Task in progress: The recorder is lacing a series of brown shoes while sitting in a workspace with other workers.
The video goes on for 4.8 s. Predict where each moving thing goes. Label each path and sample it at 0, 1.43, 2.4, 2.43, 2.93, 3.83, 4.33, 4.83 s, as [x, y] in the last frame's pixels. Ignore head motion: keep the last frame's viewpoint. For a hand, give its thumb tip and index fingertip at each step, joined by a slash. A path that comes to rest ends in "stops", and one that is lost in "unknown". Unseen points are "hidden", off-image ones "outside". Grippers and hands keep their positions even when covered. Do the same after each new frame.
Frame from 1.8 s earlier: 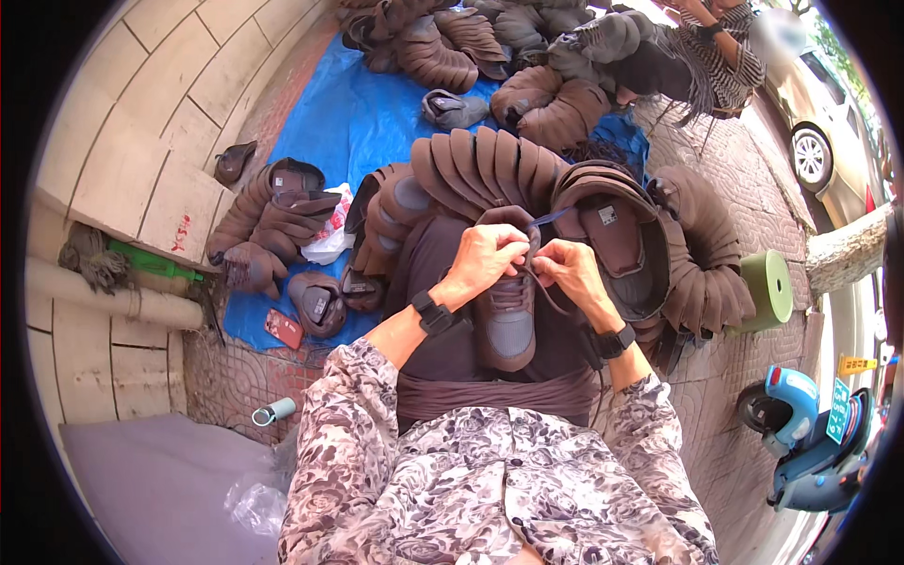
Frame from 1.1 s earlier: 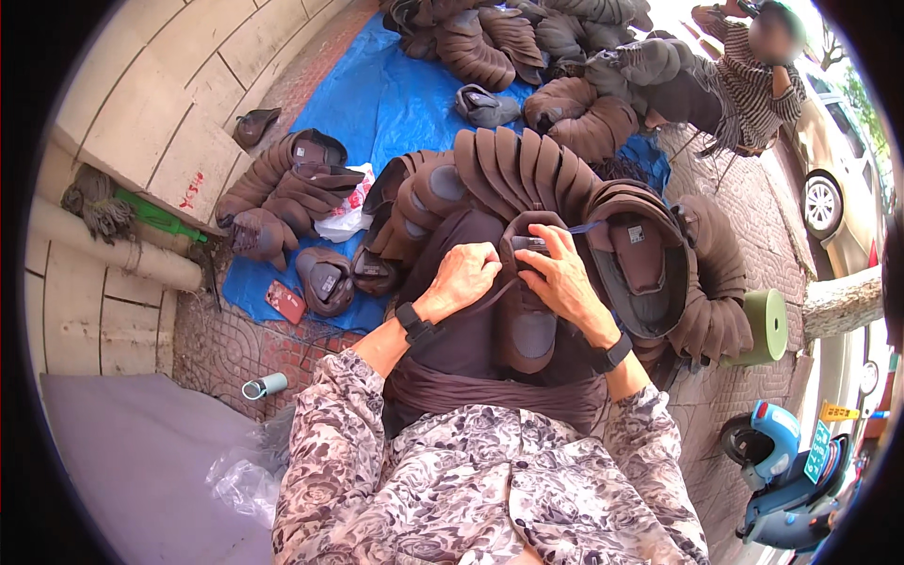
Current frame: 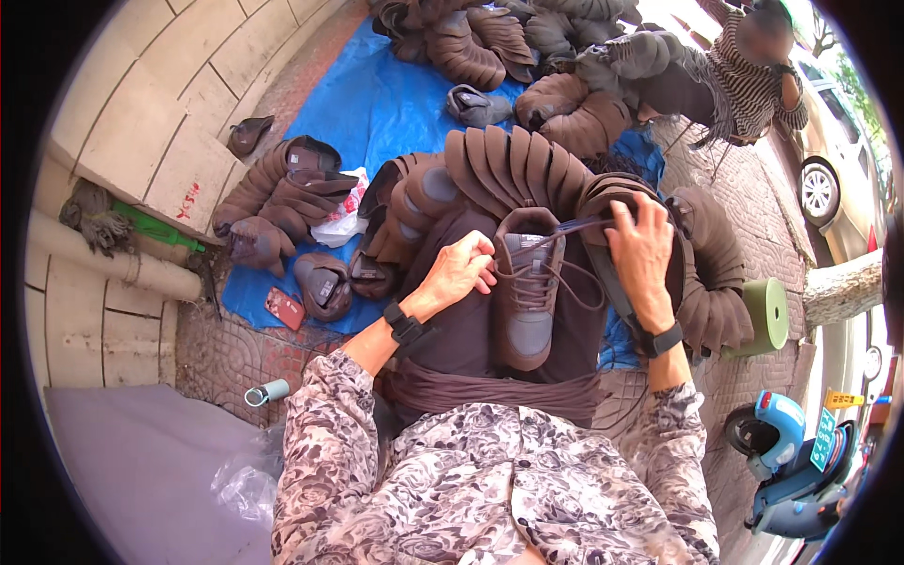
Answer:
brown and grey shoe upper: [527, 290] [528, 295] [531, 291] [533, 290] [531, 294] [527, 300] [525, 300] [548, 295]
brown shoelace: [530, 284] [539, 281] [532, 265] [534, 264] [532, 261] [533, 284] [524, 284] [547, 275]
left hand: [487, 259]/[492, 257] [542, 259]/[543, 254] [462, 177]/[458, 180] [472, 180]/[467, 181] [506, 197]/[503, 189] [537, 283]/[552, 253] [525, 276]/[520, 241] [534, 245]/[544, 244]
right hand: [615, 230]/[618, 205] [560, 269]/[554, 241] [586, 230]/[565, 240] [588, 224]/[565, 233] [525, 213]/[519, 199] [530, 250]/[526, 241] [521, 240]/[519, 230] [559, 208]/[558, 193]

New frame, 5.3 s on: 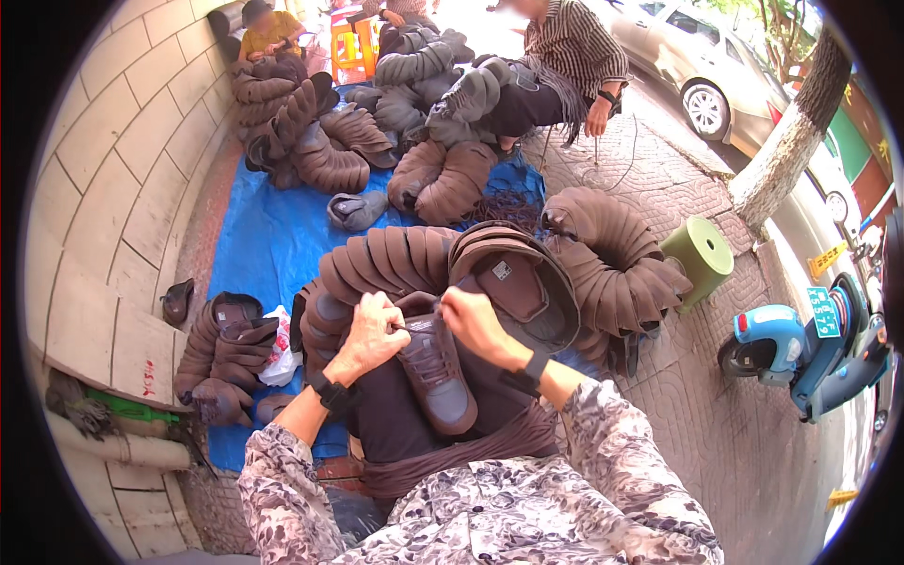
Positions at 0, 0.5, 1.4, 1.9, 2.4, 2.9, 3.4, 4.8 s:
brown and grey shoe upper: [434, 364] [438, 373] [438, 373] [435, 373] [435, 368] [436, 373] [435, 371] [477, 331]
left hand: [403, 332]/[398, 330] [411, 344]/[420, 336] [418, 345]/[418, 334] [416, 344]/[416, 334] [412, 329]/[416, 322] [419, 331]/[419, 324] [427, 337]/[426, 320] [411, 339]/[409, 325]
right hand: [443, 310]/[445, 311] [411, 345]/[402, 339] [428, 333]/[425, 330] [424, 337]/[425, 327] [419, 324]/[416, 324] [425, 330]/[424, 332] [429, 314]/[426, 315] [485, 280]/[494, 289]

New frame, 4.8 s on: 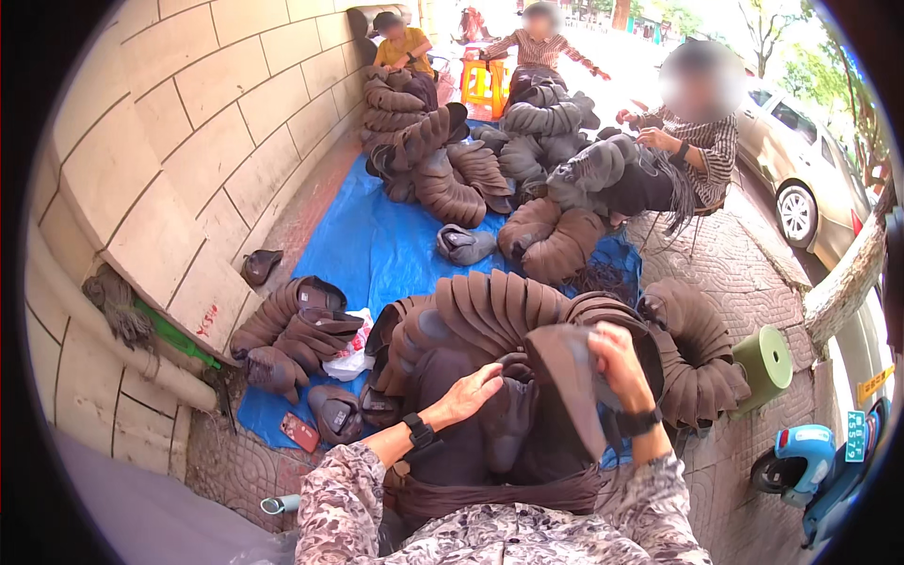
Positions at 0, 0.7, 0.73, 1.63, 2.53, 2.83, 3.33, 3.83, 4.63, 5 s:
brown and grey shoe upper: [568, 384] [577, 397] [581, 390] [583, 378] [597, 367] [604, 357] [594, 374] [599, 368] [599, 368] [596, 360]
left hand: [498, 376]/[497, 362] [542, 340]/[528, 334] [535, 340]/[524, 336] [506, 379]/[522, 358] [511, 361]/[520, 342] [512, 368]/[523, 354] [508, 370]/[520, 340] [500, 376]/[498, 359] [518, 372]/[506, 347] [510, 365]/[504, 342]
right hand: [586, 341]/[591, 351] [619, 358]/[604, 355] [621, 351]/[605, 349] [593, 361]/[589, 359] [609, 341]/[609, 331] [605, 329]/[608, 317] [605, 347]/[601, 339] [560, 379]/[553, 362] [536, 381]/[535, 360] [601, 333]/[609, 319]

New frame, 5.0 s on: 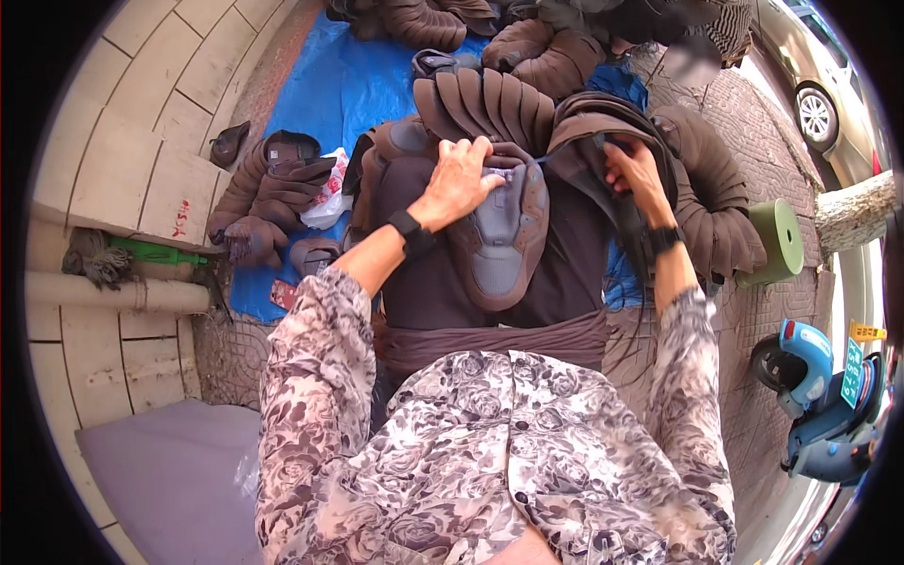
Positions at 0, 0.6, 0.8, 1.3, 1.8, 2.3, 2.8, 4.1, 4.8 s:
brown shoelace: hidden hidden [546, 306] [624, 304] [529, 274] [503, 247] [525, 185] [502, 246] [501, 247]
left hand: [497, 180]/[487, 153] [493, 238]/[487, 235] [535, 315]/[540, 296] [523, 334]/[528, 326] [511, 256]/[510, 253] [474, 242]/[474, 244] [515, 202]/[519, 198] [486, 253]/[494, 239] [484, 255]/[493, 240]
right hand: [605, 148]/[613, 137] [545, 319]/[546, 314] [555, 309]/[556, 302] [707, 290]/[709, 270] [545, 267]/[539, 265] [535, 247]/[535, 242] [535, 169]/[529, 168] [513, 251]/[517, 246] [513, 248]/[515, 244]

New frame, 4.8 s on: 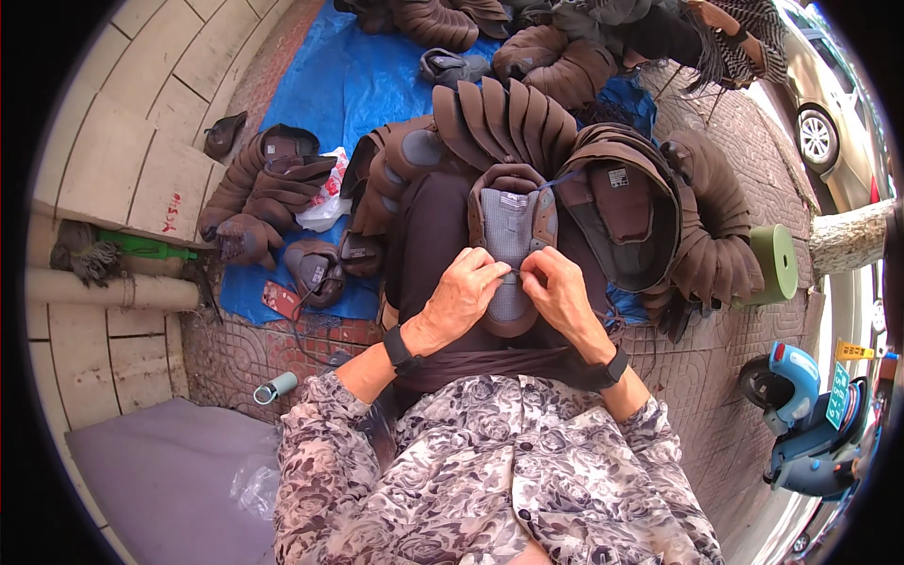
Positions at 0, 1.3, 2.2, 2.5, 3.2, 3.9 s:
left hand: [496, 280]/[507, 266] [494, 282]/[502, 265] [496, 275]/[499, 260] [492, 277]/[497, 264] [486, 273]/[490, 261] [501, 272]/[500, 264]
right hand: [526, 274]/[529, 270] [515, 276]/[516, 272] [513, 271]/[514, 267] [514, 272]/[516, 269] [518, 269]/[519, 262] [515, 273]/[510, 262]

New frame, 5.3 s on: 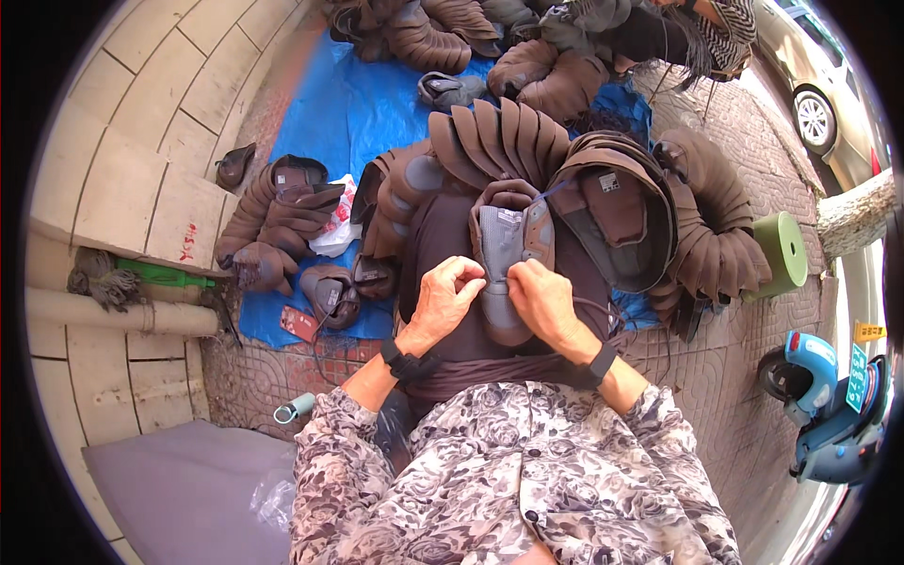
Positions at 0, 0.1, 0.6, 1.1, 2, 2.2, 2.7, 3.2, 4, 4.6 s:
brown shoelace: [497, 282] [505, 278] [487, 278] [468, 268] [499, 282] [514, 284] [509, 283] [504, 281] [514, 283] [522, 285]
left hand: [479, 282]/[477, 276] [486, 278]/[487, 272] [486, 280]/[487, 273] [325, 253]/[320, 249] [345, 278]/[345, 274] [328, 290]/[324, 288] [247, 351]/[247, 346] [237, 360]/[234, 352] [503, 232]/[506, 234] [541, 264]/[536, 262]
right hand: [513, 282]/[516, 280] [517, 280]/[519, 277] [492, 279]/[500, 273] [504, 281]/[511, 275] [633, 323]/[637, 332] [699, 349]/[704, 361] [779, 371]/[777, 374] [797, 373]/[797, 366] [545, 288]/[546, 285] [547, 288]/[550, 289]

